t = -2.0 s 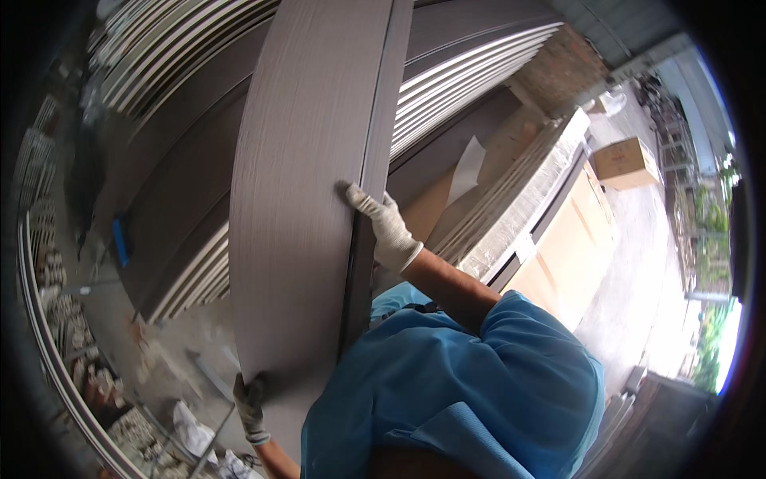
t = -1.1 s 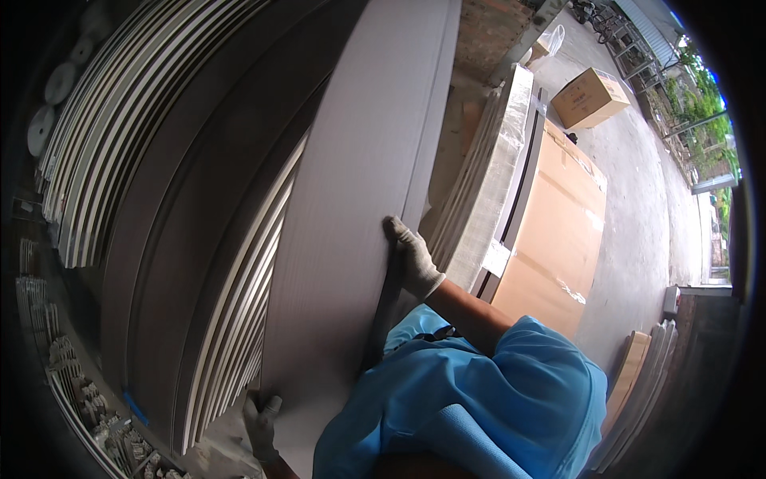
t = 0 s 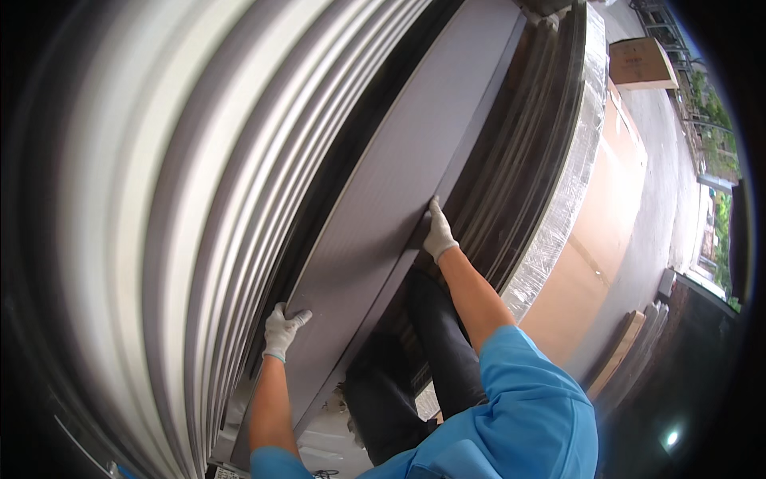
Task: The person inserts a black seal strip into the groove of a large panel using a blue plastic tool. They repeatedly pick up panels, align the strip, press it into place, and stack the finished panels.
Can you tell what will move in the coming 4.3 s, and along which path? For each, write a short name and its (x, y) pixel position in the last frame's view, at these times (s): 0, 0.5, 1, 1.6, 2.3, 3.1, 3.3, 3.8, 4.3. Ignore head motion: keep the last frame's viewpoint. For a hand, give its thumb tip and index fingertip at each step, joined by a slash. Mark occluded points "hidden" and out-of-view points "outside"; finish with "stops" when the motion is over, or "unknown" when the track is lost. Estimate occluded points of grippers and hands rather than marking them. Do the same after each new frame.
long gray-brown wood-grain panel: (373, 228) (369, 204) (359, 195) (356, 203) (358, 193) (333, 228) stops
left hand: (310, 312)/(292, 307) (317, 273)/(300, 269) (315, 251)/(298, 249) (311, 244)/(295, 242) (299, 292)/(290, 293) (327, 311)/(324, 310) (327, 322)/(327, 320) (346, 373)/(345, 365) (319, 372)/(321, 363)
right hand: (432, 196)/(420, 206) (422, 175)/(412, 183) (410, 161)/(411, 173) (408, 165)/(412, 181) (412, 155)/(420, 170) (361, 238)/(369, 236) (351, 256)/(355, 253) (339, 261)/(340, 244) (284, 384)/(274, 379)

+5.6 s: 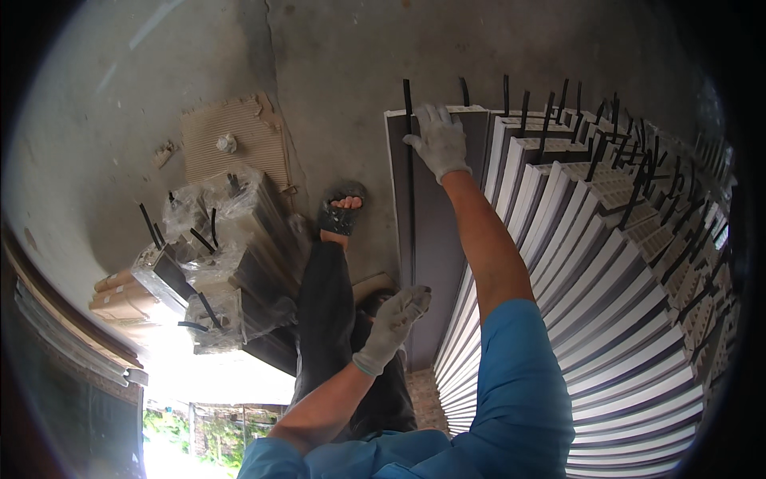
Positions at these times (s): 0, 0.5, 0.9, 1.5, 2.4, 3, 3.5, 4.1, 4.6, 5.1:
left hand: (421, 301)/(429, 291) (413, 293)/(421, 287) (387, 299)/(386, 284) (60, 382)/(79, 309) unknown
right hand: (407, 139)/(418, 112) (423, 170)/(436, 147) (458, 354)/(457, 347) (571, 363)/(568, 324) unknown

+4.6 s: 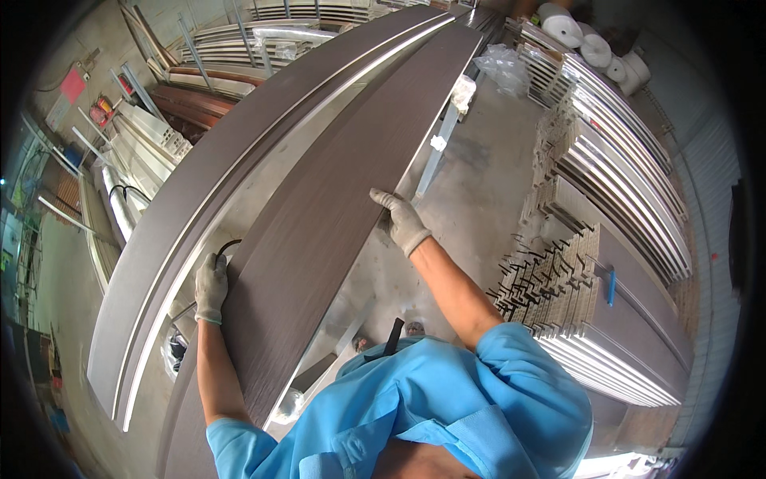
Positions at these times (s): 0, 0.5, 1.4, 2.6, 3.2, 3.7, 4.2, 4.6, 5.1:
long gray-brown wood-grain panel: (317, 228) (319, 224) (459, 47) stops
black rubber seal strip: (227, 244) (217, 249) (311, 93) (468, 37) (485, 56) (472, 48) (450, 33) (439, 37) (411, 64)
blue and black plastic tool: (610, 287) (610, 287) (609, 288) (549, 90) (507, 31) (482, 37) (469, 17) (455, 22) (451, 26)
left hand: (222, 259)/(220, 263) (205, 258)/(205, 260) (346, 91)/(353, 81) (479, 33)/(477, 36) (500, 46)/(494, 46) (479, 40)/(476, 36) (456, 30)/(453, 28) (445, 34)/(441, 30) (443, 36)/(441, 36)
right hand: (373, 188)/(369, 189) (369, 208)/(363, 208) (605, 288)/(609, 297) (548, 93)/(542, 95) (504, 35)/(498, 34) (484, 44)/(478, 38) (467, 27)/(464, 26) (451, 29)/(447, 30) (450, 35)/(448, 37)

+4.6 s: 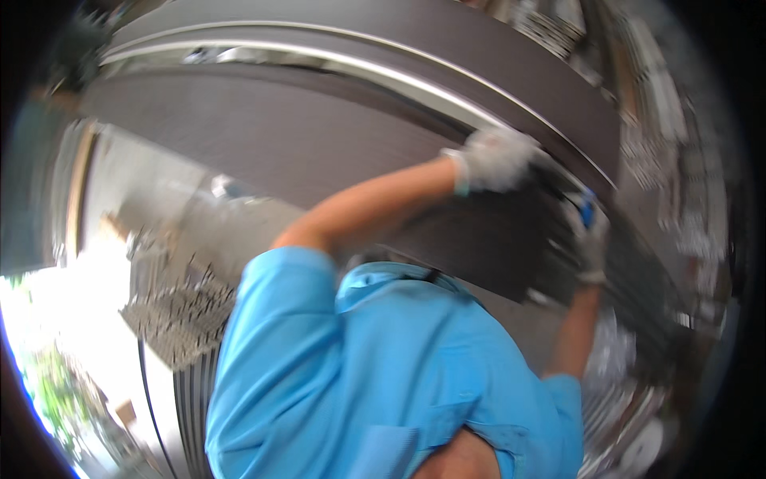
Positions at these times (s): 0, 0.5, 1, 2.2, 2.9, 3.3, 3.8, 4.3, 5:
black rubber seal strip: (545, 180) (421, 114) (440, 127) (425, 130) (442, 140) (432, 139) (437, 141) (405, 125) (312, 86)
blue and black plastic tool: (586, 211) (570, 203) (566, 207) (558, 222) (553, 196) (519, 180) (551, 200) (532, 179) (360, 101)
left hand: (529, 179)/(542, 170) (515, 171)/(517, 167) (528, 197)/(531, 182) (518, 206)/(517, 187) (392, 118)/(387, 111) (401, 119)/(387, 120) (399, 121)/(384, 118) (347, 105)/(344, 97) (286, 73)/(280, 76)
right hand: (567, 205)/(567, 198) (551, 204)/(549, 202) (550, 207)/(545, 210) (543, 222)/(537, 226) (549, 204)/(552, 190) (517, 187)/(518, 175) (550, 208)/(550, 191) (533, 189)/(532, 167) (370, 109)/(369, 99)

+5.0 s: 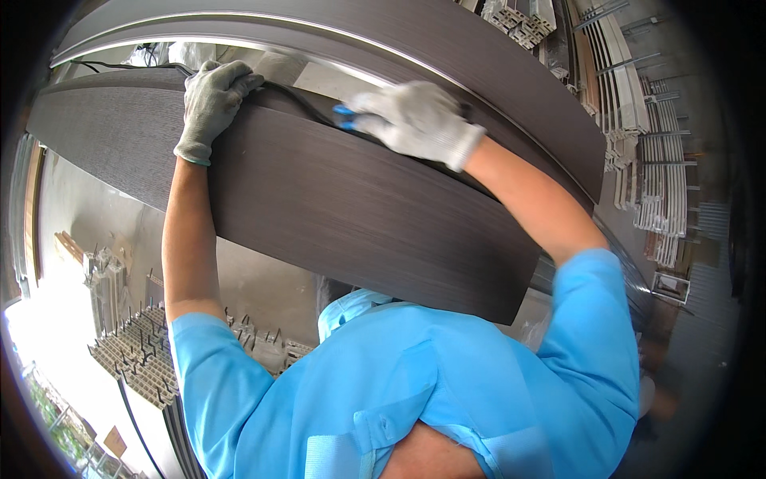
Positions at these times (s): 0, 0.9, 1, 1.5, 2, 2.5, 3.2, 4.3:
black rubber seal strip: (287, 93) (261, 108) (300, 113) (288, 108) (226, 91) (214, 84) (168, 79) (117, 76)
blue and black plastic tool: (352, 119) (551, 215) (557, 231) (563, 238) (409, 130) (347, 117) (212, 78) (125, 76)
left hand: (257, 78)/(248, 80) (227, 82)/(220, 77) (225, 81)/(218, 77) (236, 82)/(228, 79) (172, 74)/(173, 68) (154, 67)/(153, 69) (138, 74)/(139, 72) (97, 71)/(98, 73)
right hand: (364, 130)/(361, 115) (530, 222)/(541, 208) (539, 234)/(547, 225) (545, 236)/(559, 224) (404, 142)/(417, 116) (342, 130)/(355, 109) (208, 83)/(222, 70) (122, 85)/(133, 73)

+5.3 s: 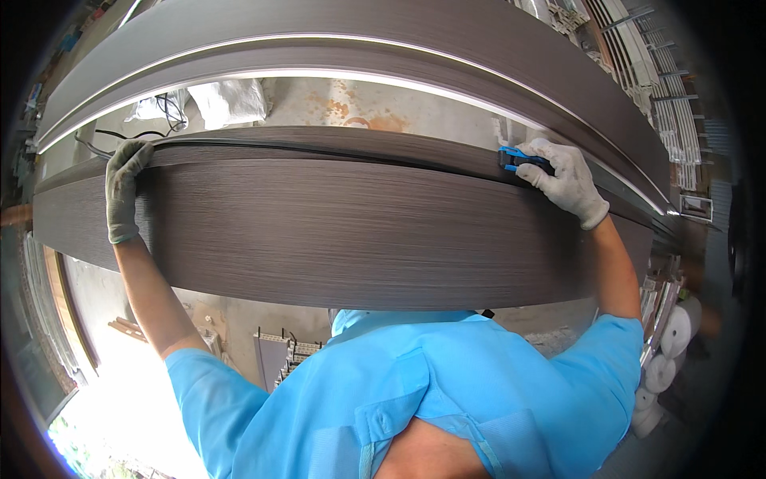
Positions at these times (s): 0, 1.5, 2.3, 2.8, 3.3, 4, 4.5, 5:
black rubber seal strip: (263, 145) (200, 143) (155, 151) (119, 156) (129, 160) (95, 164) (109, 158) (84, 160)
blue and black plastic tool: (523, 160) (239, 130) (239, 134) (120, 150) (249, 133) (133, 145) (132, 152) (91, 160)
left hand: (149, 151)/(149, 150) (159, 145)/(162, 140) (99, 152)/(100, 158) (98, 153)/(101, 156) (97, 157)/(99, 157) (70, 169)/(73, 167) (64, 166)/(65, 168) (62, 165)/(66, 165)
right hand: (517, 172)/(521, 157) (235, 142)/(241, 123) (236, 148)/(241, 126) (122, 159)/(131, 142) (238, 147)/(247, 131) (131, 155)/(136, 137) (130, 161)/(134, 144) (89, 169)/(94, 155)

